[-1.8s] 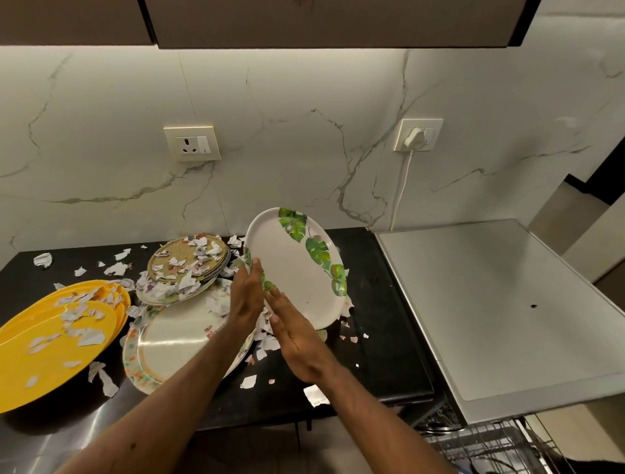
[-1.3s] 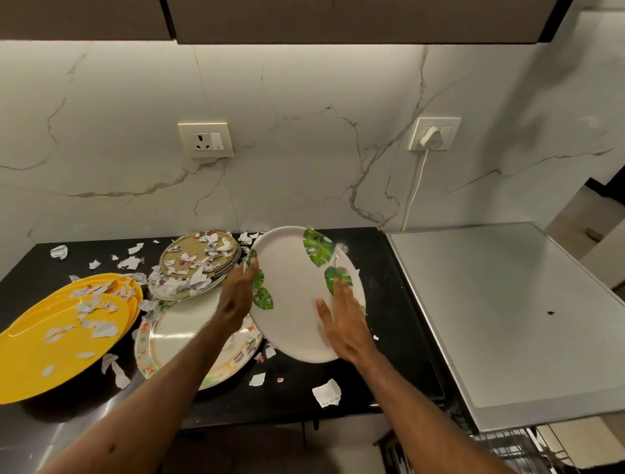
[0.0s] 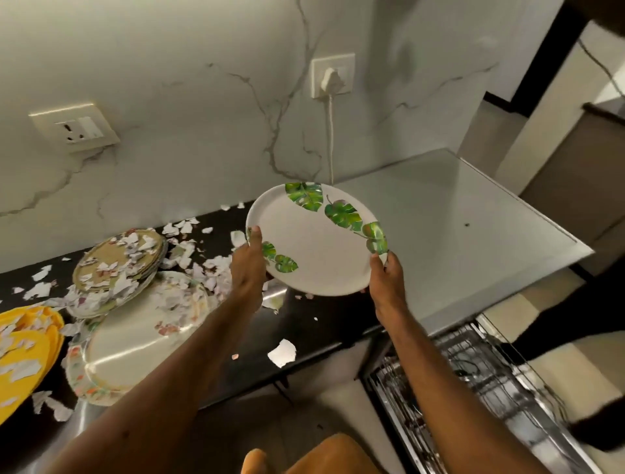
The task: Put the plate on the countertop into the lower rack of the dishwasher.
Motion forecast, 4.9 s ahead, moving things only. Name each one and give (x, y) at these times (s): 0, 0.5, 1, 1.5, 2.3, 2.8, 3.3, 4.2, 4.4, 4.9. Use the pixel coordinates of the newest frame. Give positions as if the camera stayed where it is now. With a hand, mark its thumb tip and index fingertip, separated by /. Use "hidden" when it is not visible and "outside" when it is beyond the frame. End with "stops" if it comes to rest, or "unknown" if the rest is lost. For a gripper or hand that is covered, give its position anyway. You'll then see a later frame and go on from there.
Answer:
white plate with green leaf print: (316, 238) (463, 285) (572, 337) (547, 392) (565, 379) (558, 381) (551, 381) (545, 369) stops
left hand: (254, 230)/(271, 241) (419, 266)/(411, 270) (513, 319)/(510, 305) (513, 351)/(516, 353) (534, 338)/(538, 337) (529, 342)/(527, 342) (516, 357)/(523, 337) (536, 358)/(558, 334) (530, 351)/(558, 325) (402, 308)/(406, 277)
right hand: (372, 254)/(370, 251) (534, 326)/(532, 321) (601, 408)/(611, 404) (595, 430)/(589, 426) (605, 423)/(605, 414) (596, 422)/(594, 415) (583, 422)/(588, 414) (557, 355)/(586, 340) (548, 338)/(567, 316) (413, 296)/(408, 270)

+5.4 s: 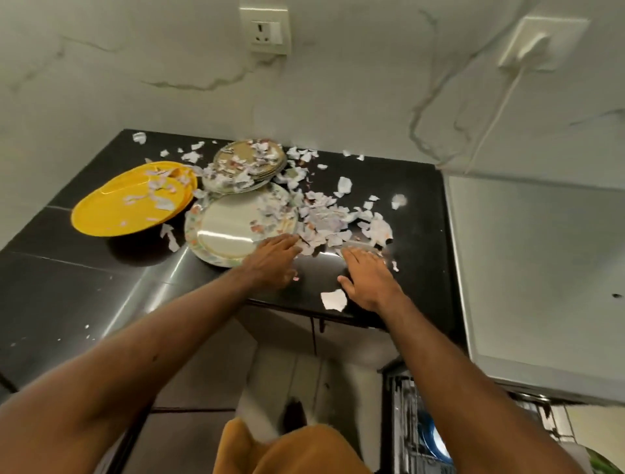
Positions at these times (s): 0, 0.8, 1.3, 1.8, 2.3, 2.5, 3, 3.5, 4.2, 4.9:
white plate with colourful patterned rim: (241, 223) (239, 224) (244, 226) (244, 225) (255, 226) (259, 228) (262, 212) (282, 180) (251, 168) (234, 159)
left hand: (297, 272)/(303, 244) (204, 254)/(185, 247) (212, 262)/(198, 258) (213, 249)/(203, 258) (214, 243)/(218, 241) (207, 230)/(223, 234) (201, 205)/(226, 213) (213, 159)/(242, 164) (194, 153)/(213, 166) (181, 163)/(198, 164)
right hand: (338, 275)/(343, 244) (274, 230)/(282, 222) (289, 214)/(294, 204) (298, 216)/(304, 205) (314, 216)/(315, 208) (318, 213)/(320, 203) (281, 193)/(302, 170) (233, 167)/(239, 147) (279, 179)/(276, 167) (256, 199)/(255, 181)

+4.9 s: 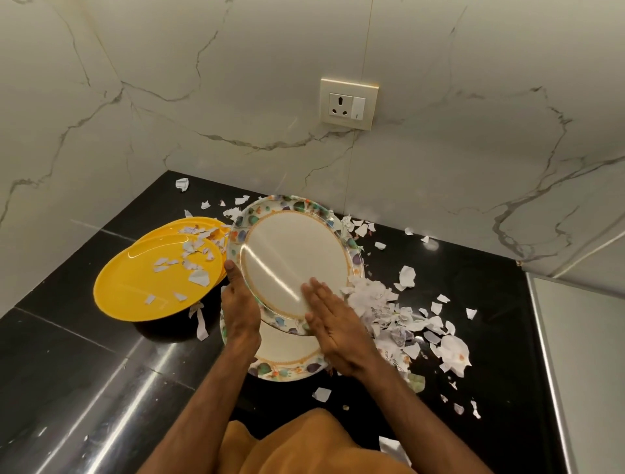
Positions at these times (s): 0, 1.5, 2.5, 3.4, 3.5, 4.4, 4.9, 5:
white plate with colourful patterned rim: (295, 263) (332, 321) (433, 422) outside outside outside outside outside
left hand: (230, 263)/(250, 263) (248, 298)/(275, 298) (370, 351)/(377, 353) outside outside outside outside outside
right hand: (313, 310)/(313, 282) (404, 307)/(404, 301) outside outside outside outside outside outside

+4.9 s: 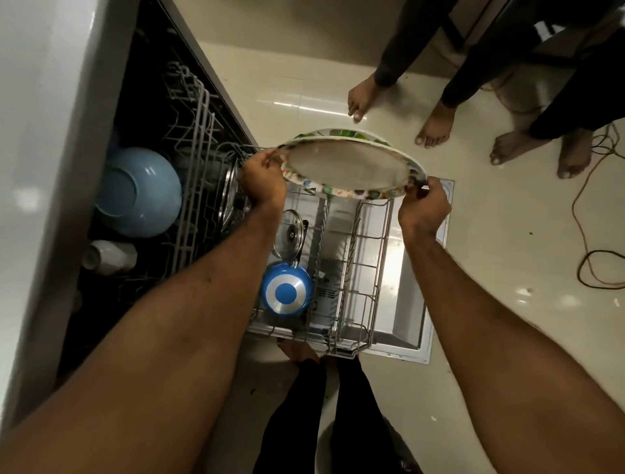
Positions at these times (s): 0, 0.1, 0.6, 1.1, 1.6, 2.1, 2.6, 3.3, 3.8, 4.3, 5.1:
white plate with colourful patterned rim: (350, 167) (350, 166) (340, 171) (346, 166) (347, 181) (343, 179) (334, 175) (334, 175) (334, 175) (334, 175) hidden
left hand: (280, 157)/(272, 152) (280, 156)/(271, 150) (276, 163)/(270, 157) (281, 156)/(282, 154) (284, 171)/(286, 165) (297, 187)/(279, 158) (309, 215)/(295, 178) (255, 265)/(224, 189) outside unknown
right hand: (422, 186)/(421, 182) (420, 184)/(419, 178) (407, 183)/(405, 177) (412, 179)/(414, 170) (407, 196)/(408, 192) (404, 204)/(410, 194) (370, 201)/(378, 180) (241, 242)/(228, 171) outside unknown

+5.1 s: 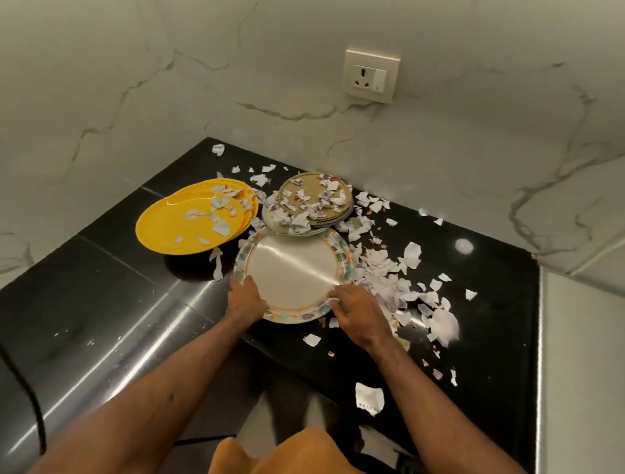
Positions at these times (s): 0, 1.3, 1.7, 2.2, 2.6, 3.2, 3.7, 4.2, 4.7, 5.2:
white plate with colourful patterned rim: (294, 274) (299, 301) (307, 293) (329, 289) (299, 261) (311, 226) (285, 233) (292, 249) (350, 310) (437, 414)
left hand: (265, 300)/(250, 283) (242, 310)/(250, 307) (217, 287)/(244, 292) (241, 269)/(262, 285) (221, 248)/(244, 252) (228, 202)/(248, 210) (203, 195)/(226, 207) (207, 211)/(229, 226) (283, 248)/(294, 271) (421, 356)/(426, 379)
right hand: (332, 300)/(329, 295) (336, 315)/(324, 311) (255, 329)/(241, 302) (271, 237)/(288, 209) (325, 255)/(349, 237) (259, 273)/(257, 242) (328, 255)/(350, 237) (343, 258)/(368, 243) (419, 326)/(416, 323) outside

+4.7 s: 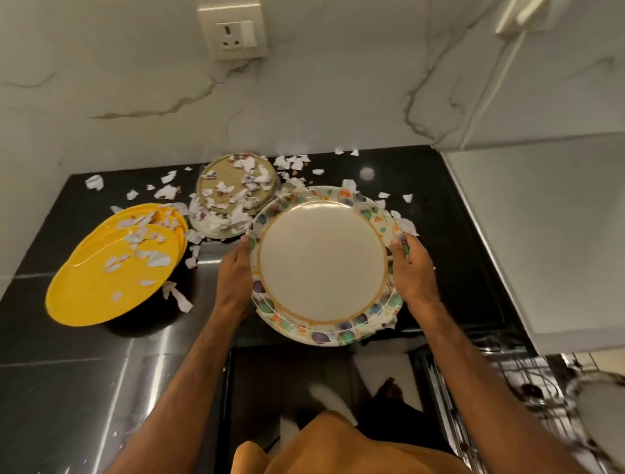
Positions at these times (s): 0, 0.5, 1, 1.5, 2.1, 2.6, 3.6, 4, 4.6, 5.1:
white plate with colourful patterned rim: (324, 265) (510, 333) outside outside outside outside outside outside outside outside
left hand: (248, 236)/(269, 252) (413, 256)/(423, 272) (610, 370)/(603, 375) outside outside outside (614, 389)/(617, 385) (603, 404)/outside (623, 417)/outside outside
right hand: (396, 237)/(391, 237) (579, 337)/(564, 332) outside outside outside outside outside outside outside outside

